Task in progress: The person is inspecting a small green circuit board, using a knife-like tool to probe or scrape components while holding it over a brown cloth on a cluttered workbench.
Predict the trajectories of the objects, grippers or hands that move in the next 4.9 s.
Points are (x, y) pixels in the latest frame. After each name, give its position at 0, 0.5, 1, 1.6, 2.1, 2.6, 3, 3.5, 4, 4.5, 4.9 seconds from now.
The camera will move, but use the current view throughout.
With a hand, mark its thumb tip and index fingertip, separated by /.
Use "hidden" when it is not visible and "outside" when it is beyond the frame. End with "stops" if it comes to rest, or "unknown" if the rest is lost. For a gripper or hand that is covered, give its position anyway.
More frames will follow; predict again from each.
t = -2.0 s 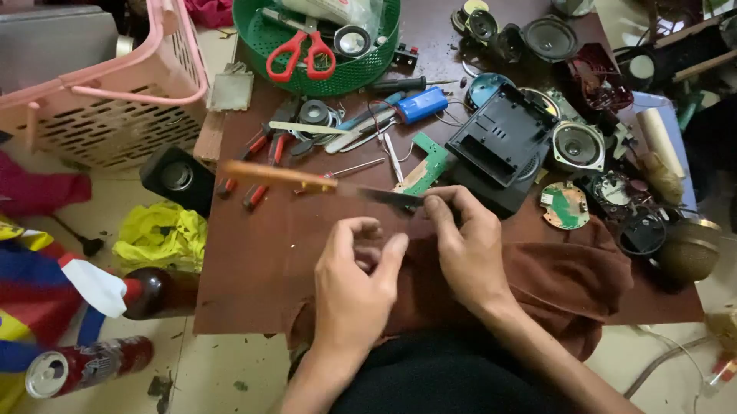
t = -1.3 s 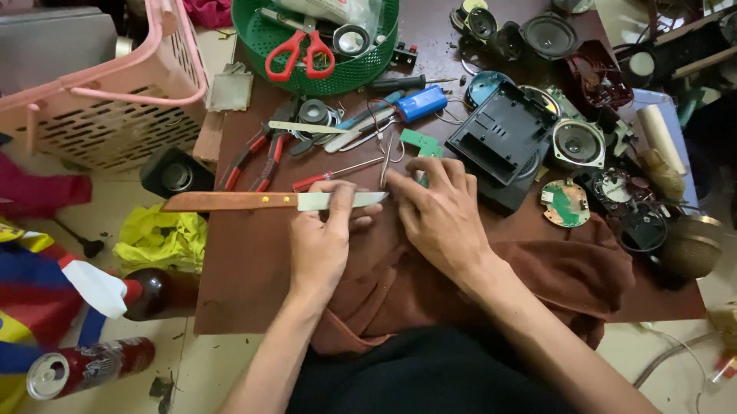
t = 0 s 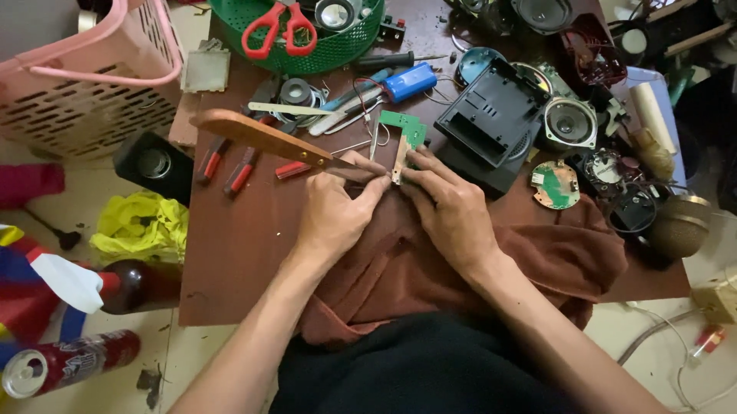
wooden-handled knife: (294, 149) (304, 165) (302, 168) (276, 151) (275, 151) (276, 145) (281, 146) (284, 147) (283, 145) (276, 150) (267, 175)
green L-shaped circuit board: (405, 140) (407, 141) (406, 140) (406, 136) (409, 143) (412, 147) (413, 140) (425, 130) (414, 135) (409, 138) (389, 162)
left hand: (388, 178)/(388, 170) (389, 177)/(387, 176) (392, 176)/(388, 180) (373, 155)/(371, 148) (377, 152)/(375, 150) (377, 155)/(377, 151) (381, 155)/(377, 151) (380, 144)/(377, 145) (379, 154)/(378, 148) (369, 157)/(367, 151) (362, 165)/(360, 157)
right hand: (404, 183)/(400, 173) (404, 183)/(400, 172) (404, 184)/(401, 174) (399, 185)/(402, 170) (400, 183)/(411, 158) (413, 201)/(408, 148) (426, 198)/(398, 151) (425, 193)/(407, 151) (423, 191)/(396, 150) (412, 193)/(392, 154) (390, 182)/(391, 151)

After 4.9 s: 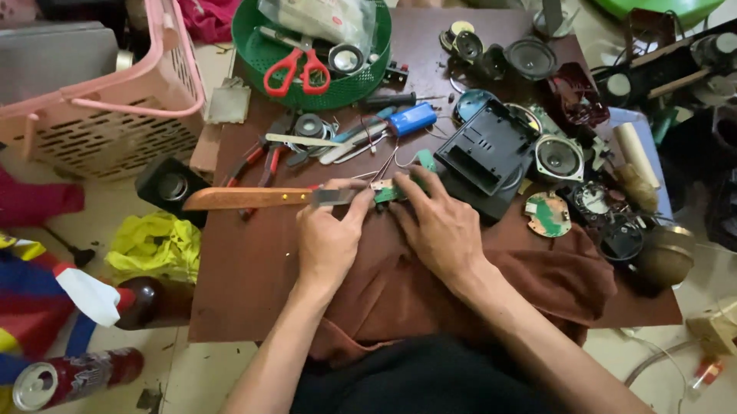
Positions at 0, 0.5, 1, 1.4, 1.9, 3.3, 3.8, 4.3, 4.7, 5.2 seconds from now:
wooden-handled knife: (282, 198) (287, 196) (325, 254) (314, 243) (327, 257) (315, 241) (304, 237) (322, 257) (321, 251) (326, 257)
green L-shaped circuit board: (394, 189) (395, 196) (398, 205) stops
left hand: (370, 191)/(367, 184) (366, 192)/(368, 190) (381, 205)/(383, 202) (375, 204)/(378, 199) (378, 205)/(382, 201) (370, 194)/(372, 192) (372, 194)/(374, 190) (379, 201)/(383, 198) (377, 201)/(381, 198) (383, 206)/(387, 204)
right hand: (394, 208)/(396, 179) (390, 209)/(408, 183) (390, 212)/(410, 197) (387, 207)/(417, 206) (390, 211)/(401, 188) (381, 221)/(400, 184) (389, 214)/(398, 185) stops

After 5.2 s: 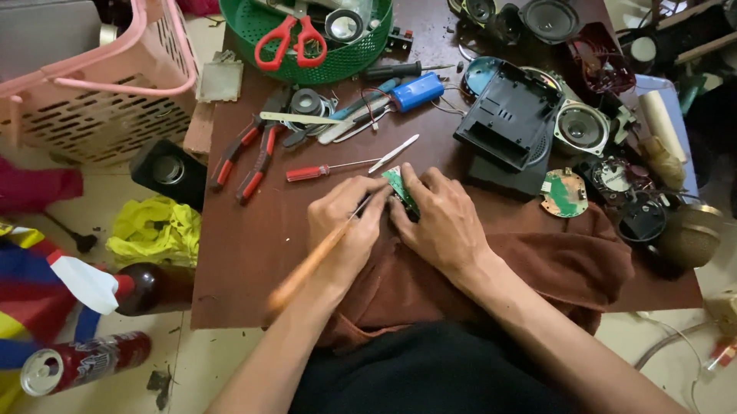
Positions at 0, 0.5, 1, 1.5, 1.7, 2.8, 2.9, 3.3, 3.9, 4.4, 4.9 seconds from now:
wooden-handled knife: (326, 244) (323, 238) (327, 241) (328, 241) (336, 254) (278, 199) (278, 200) (275, 196) (280, 199) (279, 201) (270, 193)
left hand: (386, 189)/(390, 187) (389, 188)/(391, 187) (384, 189)/(388, 188) (380, 187)/(381, 188) (381, 188)/(382, 188) (366, 193)/(365, 177) (366, 194)/(363, 180) (364, 190)/(361, 172) (369, 190)/(373, 177) (370, 186)/(371, 176) (373, 191)/(374, 180)
right hand: (396, 200)/(402, 165) (395, 203)/(403, 167) (398, 195)/(404, 163) (393, 196)/(403, 163) (393, 196)/(403, 163) (384, 220)/(385, 169) (386, 217)/(387, 177) (376, 227)/(386, 180) (376, 204)/(384, 173) (375, 202)/(386, 172) (371, 208)/(388, 176)

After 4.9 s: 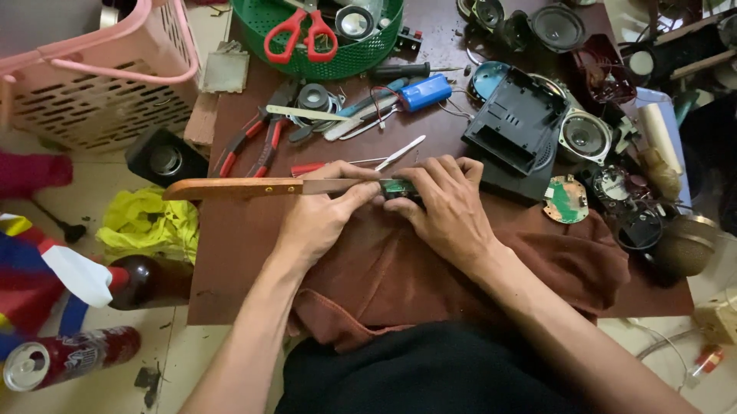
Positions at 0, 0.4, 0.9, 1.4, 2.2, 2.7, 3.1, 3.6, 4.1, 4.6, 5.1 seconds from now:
wooden-handled knife: (279, 187) (279, 188) (280, 194) (385, 259) (388, 180) (422, 158) (289, 174) (271, 187) (275, 192) stops
green L-shaped circuit board: (398, 187) (401, 183) (400, 175) (416, 171) (418, 210) (430, 195) (412, 191) (402, 185) stops
left hand: (384, 190)/(385, 178) (383, 187)/(381, 176) (363, 168)/(360, 156) (368, 204)/(397, 189) (384, 194)/(394, 155) (411, 185)/(418, 168) (371, 178)/(385, 163) (378, 192)/(364, 177) (382, 195)/(372, 175) (382, 196)/(377, 175) (382, 194)/(374, 187)
right hand: (381, 206)/(397, 175) (381, 202)/(396, 171) (388, 192)/(404, 164) (408, 187)/(430, 156) (420, 184)/(438, 171) (426, 189)/(449, 161) (426, 188)/(412, 163) (411, 199)/(403, 165) (410, 193)/(405, 161) stops

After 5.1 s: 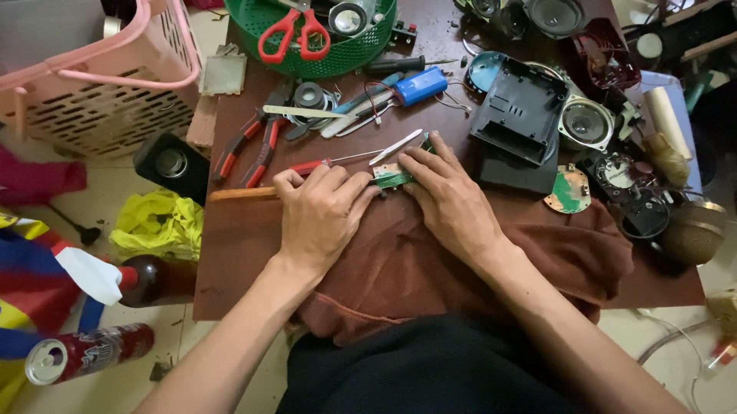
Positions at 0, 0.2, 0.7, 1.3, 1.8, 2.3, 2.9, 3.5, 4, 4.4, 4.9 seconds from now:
wooden-handled knife: (268, 192) (264, 192) (251, 199) (254, 200) (254, 196) (258, 198) (266, 202) (264, 199) (266, 200) (264, 199) (270, 195)
left hand: (375, 189)/(367, 182) (376, 187)/(364, 186) (357, 174)/(350, 176) (365, 185)/(357, 190) (363, 178)/(355, 180) (367, 178)/(356, 180) (372, 186)/(358, 189) (366, 177)/(360, 188) (368, 177)/(358, 188) (370, 178)/(358, 183) (375, 183)/(366, 190)

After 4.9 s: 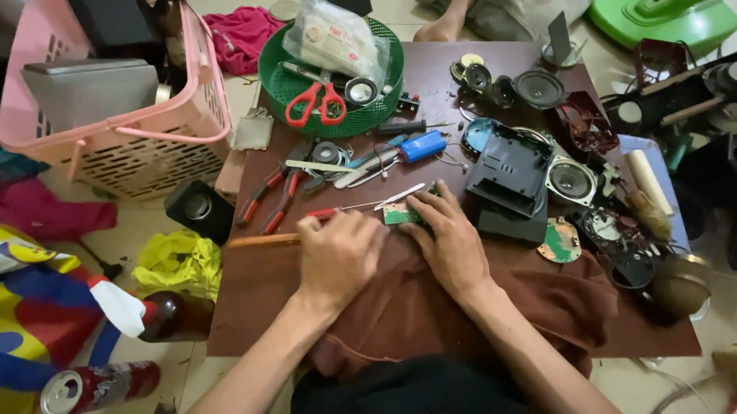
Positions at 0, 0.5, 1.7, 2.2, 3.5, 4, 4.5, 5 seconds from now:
wooden-handled knife: (288, 238) (283, 237) (288, 239) (293, 237) (292, 259) (326, 234) (335, 254) (318, 238)
left hand: (382, 229)/(373, 236) (374, 222)/(369, 220) (380, 223)/(370, 228) (386, 228)/(376, 233) (388, 240)/(386, 223) (409, 226)/(408, 217) (379, 223)/(381, 211) (388, 224)/(383, 219)
right hand: (402, 227)/(407, 198) (402, 226)/(407, 199) (403, 226)/(410, 198) (402, 224)/(410, 197) (413, 226)/(411, 227) (425, 218)/(422, 218) (398, 234)/(403, 212) (400, 234)/(412, 216)

